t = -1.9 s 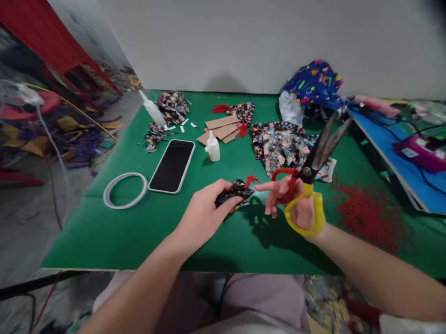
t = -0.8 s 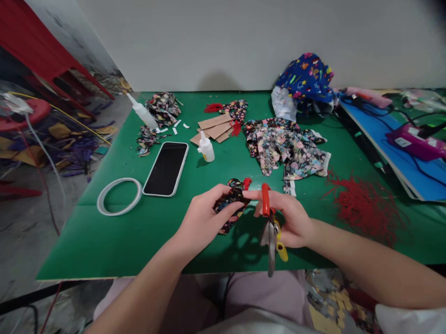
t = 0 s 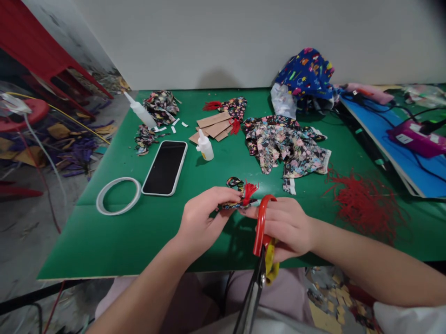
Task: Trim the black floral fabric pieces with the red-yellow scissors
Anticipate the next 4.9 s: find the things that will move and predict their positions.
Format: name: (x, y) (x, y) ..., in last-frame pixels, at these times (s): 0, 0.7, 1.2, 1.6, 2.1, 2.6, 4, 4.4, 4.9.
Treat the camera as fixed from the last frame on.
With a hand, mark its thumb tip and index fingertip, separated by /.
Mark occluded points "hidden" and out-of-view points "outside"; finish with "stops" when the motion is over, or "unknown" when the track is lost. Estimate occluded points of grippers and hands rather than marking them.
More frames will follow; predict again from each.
red-yellow scissors: (263, 264) (269, 266) (319, 244) (291, 246) (294, 250) (302, 258) (269, 184) (263, 183) (268, 180)
black floral fabric piece with red tassel: (236, 203) (235, 206) (238, 205) (247, 211) (250, 211) (251, 215) (213, 208) stops
left hand: (227, 204)/(239, 205) (228, 205)/(238, 206) (235, 204)/(241, 205) (244, 211)/(253, 211) (245, 213)/(254, 211) (247, 217)/(255, 215) (212, 182)/(207, 177) (219, 190)/(211, 176) (223, 192)/(208, 155)
right hand: (260, 263)/(258, 236) (258, 264)/(258, 234) (262, 210)/(285, 219) (262, 213)/(272, 221) (263, 212)/(273, 223) (263, 214)/(278, 225) (254, 198)/(267, 187) (251, 203)/(263, 182) (257, 195)/(271, 176)

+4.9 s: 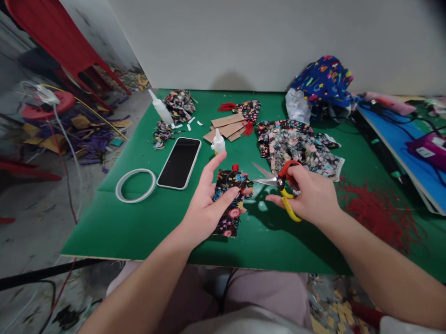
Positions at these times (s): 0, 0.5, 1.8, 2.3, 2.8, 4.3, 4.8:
red-yellow scissors: (279, 182) (272, 185) (271, 186) (271, 186) (271, 187) (271, 179) (268, 192)
left hand: (237, 189)/(225, 153) (241, 194)/(230, 155) (245, 196)/(238, 160) (245, 194)/(239, 162) (243, 194)/(238, 161) (235, 188)/(226, 154) (231, 193)/(223, 152)
right hand: (267, 196)/(283, 179) (264, 199)/(276, 179) (270, 191)/(282, 180) (274, 189)/(286, 184) (276, 188)/(287, 185) (267, 198)/(277, 178) (263, 219)/(272, 196)

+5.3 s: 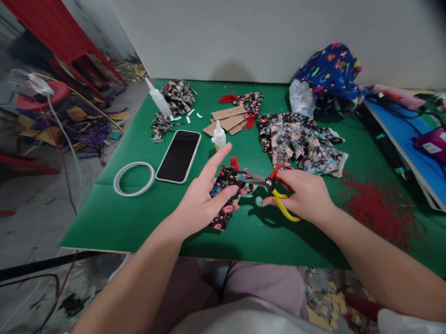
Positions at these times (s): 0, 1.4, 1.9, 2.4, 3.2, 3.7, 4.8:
black floral fabric piece with red tassel: (226, 197) (227, 201) (230, 205) stops
left hand: (237, 188)/(230, 146) (241, 187)/(235, 150) (244, 191)/(239, 152) (245, 195)/(240, 153) (247, 194)/(244, 154) (247, 194)/(245, 155) (246, 194)/(242, 152)
right hand: (263, 197)/(276, 183) (265, 192)/(279, 183) (268, 190)/(284, 183) (269, 189)/(284, 185) (270, 187)/(286, 186) (272, 188)/(288, 188) (269, 190)/(283, 181)

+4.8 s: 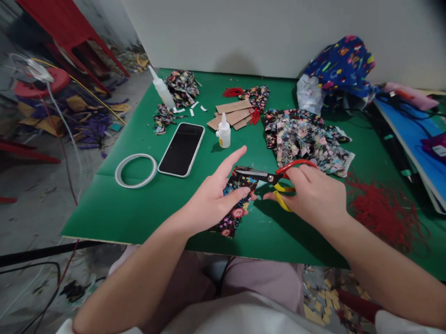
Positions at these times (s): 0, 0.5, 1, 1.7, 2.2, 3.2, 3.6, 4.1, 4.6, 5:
left hand: (251, 190)/(249, 147) (252, 192)/(242, 144) (252, 193)/(238, 144) (255, 195)/(246, 145) (255, 195)/(244, 148) (250, 196)/(244, 146) (249, 199)/(246, 148) (247, 202)/(246, 148) (248, 203)/(246, 147) (250, 206)/(247, 148)
right hand: (273, 187)/(287, 179) (272, 189)/(286, 181) (272, 189)/(286, 183) (280, 184)/(293, 188) (281, 183)/(294, 189) (272, 189)/(285, 179) (266, 196)/(284, 178) (275, 186)/(287, 181) stops

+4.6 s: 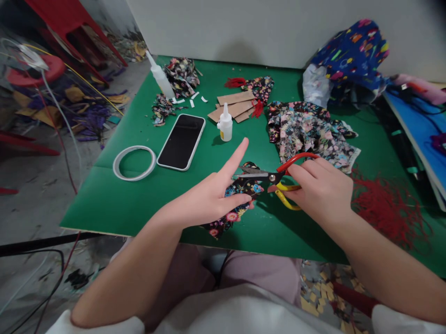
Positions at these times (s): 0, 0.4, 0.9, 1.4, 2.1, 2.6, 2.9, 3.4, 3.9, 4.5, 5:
red-yellow scissors: (273, 177) (273, 177) (287, 168) (288, 174) (285, 174) (283, 174) (282, 175) (284, 175) (285, 174) (294, 169) (278, 175)
black floral fabric piece with red tassel: (235, 202) (235, 203) (235, 199) (234, 188) (235, 189) (236, 191) (236, 193) (237, 195) (238, 195) (237, 190) (240, 184)
left hand: (250, 198)/(249, 140) (251, 201)/(249, 140) (253, 191)/(243, 131) (247, 183)/(212, 115) (249, 186)/(215, 123) (251, 188)/(227, 124) (251, 188)/(233, 127) (254, 188)/(240, 126) (252, 187)/(239, 127) (251, 186)/(239, 132) (252, 192)/(232, 131)
right hand: (279, 178)/(291, 178) (280, 179)/(291, 179) (287, 172)/(297, 175) (280, 180)/(294, 168) (285, 176)/(296, 163) (280, 178)/(295, 166) (286, 175)/(296, 170) (294, 171)/(302, 176) (297, 170)/(303, 178) (276, 181)/(296, 174) (277, 180)/(290, 171)

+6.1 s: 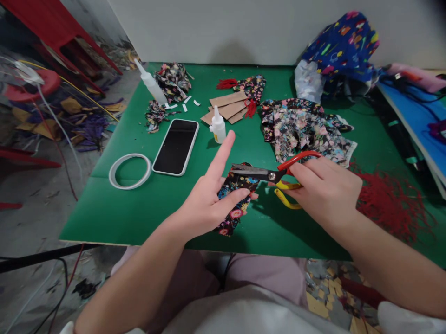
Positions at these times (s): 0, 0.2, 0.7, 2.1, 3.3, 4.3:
red-yellow scissors: (273, 176) (273, 176) (291, 164) (278, 172) (294, 163) (298, 161)
black floral fabric piece with red tassel: (234, 199) (234, 199) (232, 195) (226, 180) (244, 178) (247, 177)
left hand: (250, 193)/(230, 133) (249, 192)/(232, 134) (245, 186)/(246, 161) (234, 186)/(228, 153) (227, 160)/(224, 150) (243, 168)/(225, 140)
right hand: (282, 176)/(293, 177) (286, 173)/(293, 179) (275, 173)/(293, 172) (271, 183)/(284, 170) (267, 184)/(282, 177) (267, 182)/(286, 174)

